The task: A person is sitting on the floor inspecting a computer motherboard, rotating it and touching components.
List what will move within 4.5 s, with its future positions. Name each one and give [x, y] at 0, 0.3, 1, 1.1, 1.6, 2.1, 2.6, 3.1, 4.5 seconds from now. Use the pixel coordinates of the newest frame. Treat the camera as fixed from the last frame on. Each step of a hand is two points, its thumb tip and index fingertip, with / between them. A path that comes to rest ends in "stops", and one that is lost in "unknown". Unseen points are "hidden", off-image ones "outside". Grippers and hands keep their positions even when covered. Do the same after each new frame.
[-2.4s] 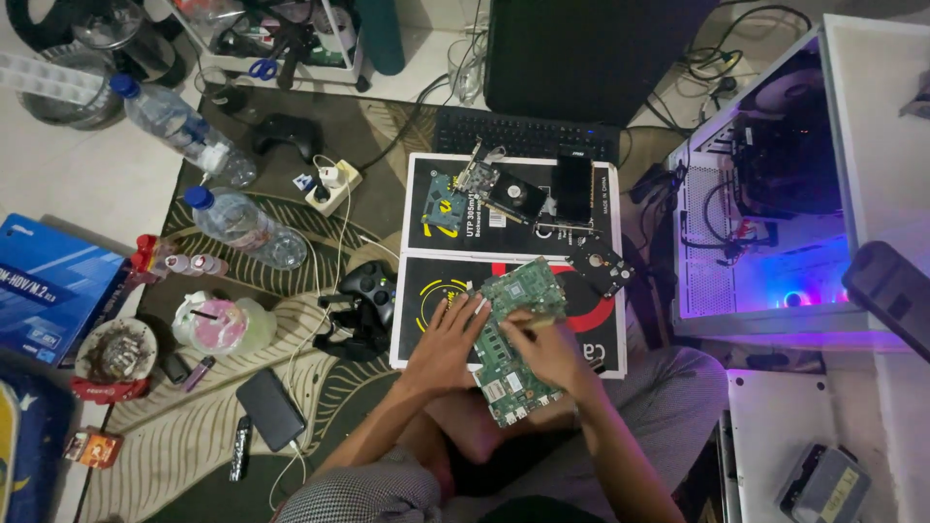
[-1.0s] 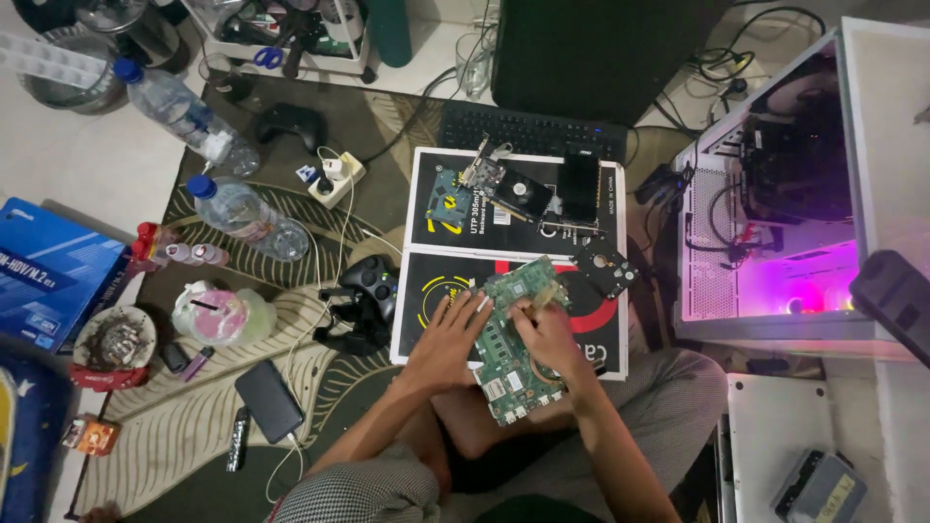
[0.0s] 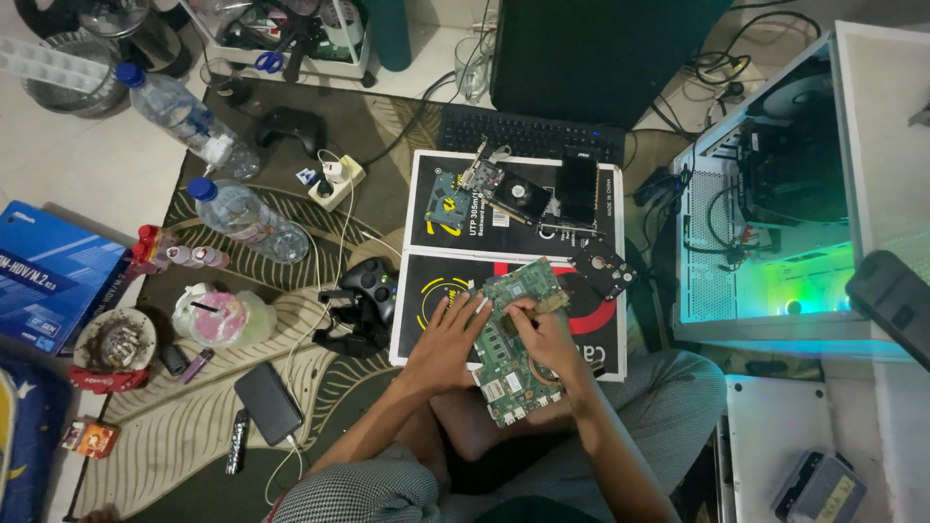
right hand: [509, 298]/[506, 315] [511, 307]/[505, 312] [515, 309]/[504, 315] [516, 308]/[504, 314] [514, 307]/[503, 310] [513, 310]/[505, 313] [516, 310]/[504, 316] [517, 310]/[508, 320] [511, 311]/[518, 338]

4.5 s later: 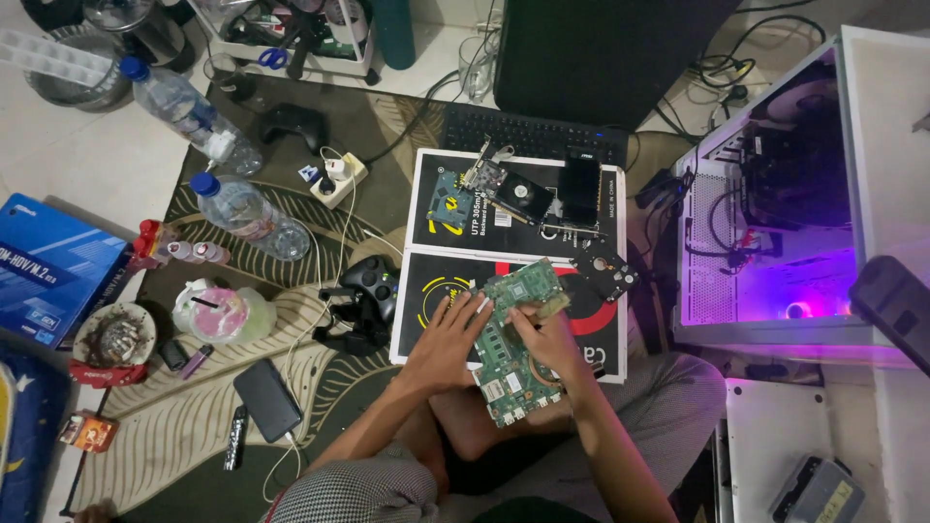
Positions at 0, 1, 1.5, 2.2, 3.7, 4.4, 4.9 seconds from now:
right hand: [511, 310]/[518, 337] [508, 308]/[503, 319] [521, 308]/[505, 315] [522, 306]/[504, 317] [519, 315]/[511, 325] [511, 307]/[516, 337] [506, 312]/[511, 330]

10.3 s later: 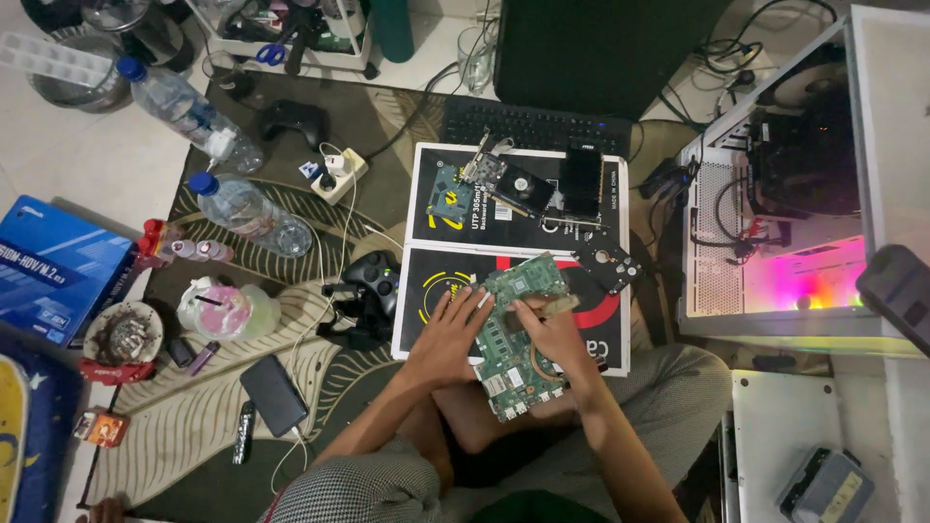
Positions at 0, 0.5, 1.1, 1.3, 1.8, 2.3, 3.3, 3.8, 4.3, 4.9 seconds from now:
small wooden-handled brush: [549, 309] [553, 312] [538, 333] [546, 327] [538, 324] [536, 318] [513, 320] [508, 306] [523, 302] [520, 299]
left hand: [482, 371]/[492, 297] [487, 366]/[482, 339] [489, 374]/[485, 347] [489, 377]/[485, 350] [491, 381]/[483, 350] [487, 375]/[483, 343] [484, 365]/[477, 336] [440, 382]/[484, 325] [443, 383]/[479, 333] [487, 371]/[471, 330]
right hand: [516, 303]/[519, 327] [512, 298]/[508, 307] [500, 334]/[505, 332] [508, 331]/[508, 326] [499, 324]/[503, 327] [498, 311]/[497, 328] [481, 319]/[492, 324] [486, 306]/[499, 322] [499, 306]/[503, 326] [488, 303]/[497, 326]

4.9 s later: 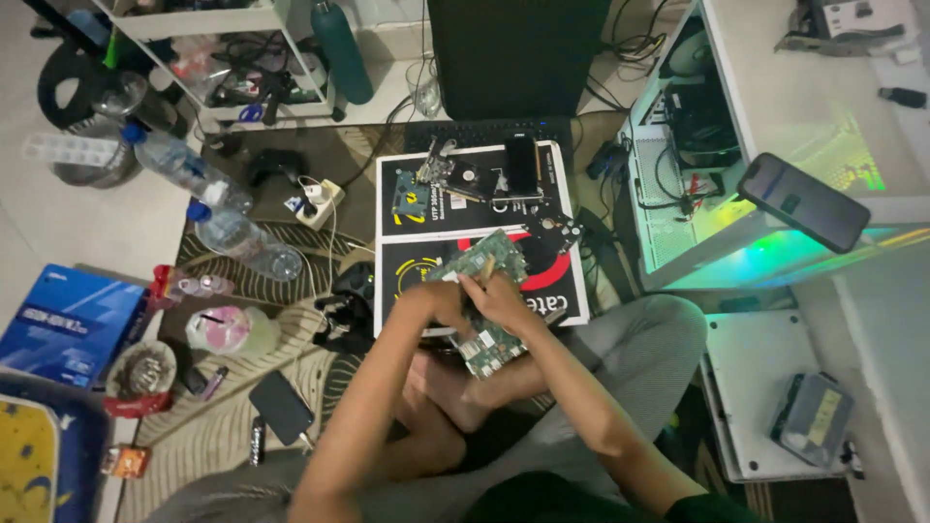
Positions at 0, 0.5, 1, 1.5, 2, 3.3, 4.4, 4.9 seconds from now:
small wooden-handled brush: [485, 273] [497, 271] [500, 269] [505, 264] [508, 274] stops
left hand: [469, 341]/[454, 313] [489, 330]/[466, 309] [465, 316]/[464, 307] [459, 302]/[450, 303] [460, 302]/[448, 285] [465, 298]/[465, 268] stops
right hand: [457, 280]/[472, 302] [470, 280]/[471, 297] [477, 277]/[476, 298] [481, 273]/[479, 295] [478, 275]/[477, 292] [479, 275]/[474, 297] stops

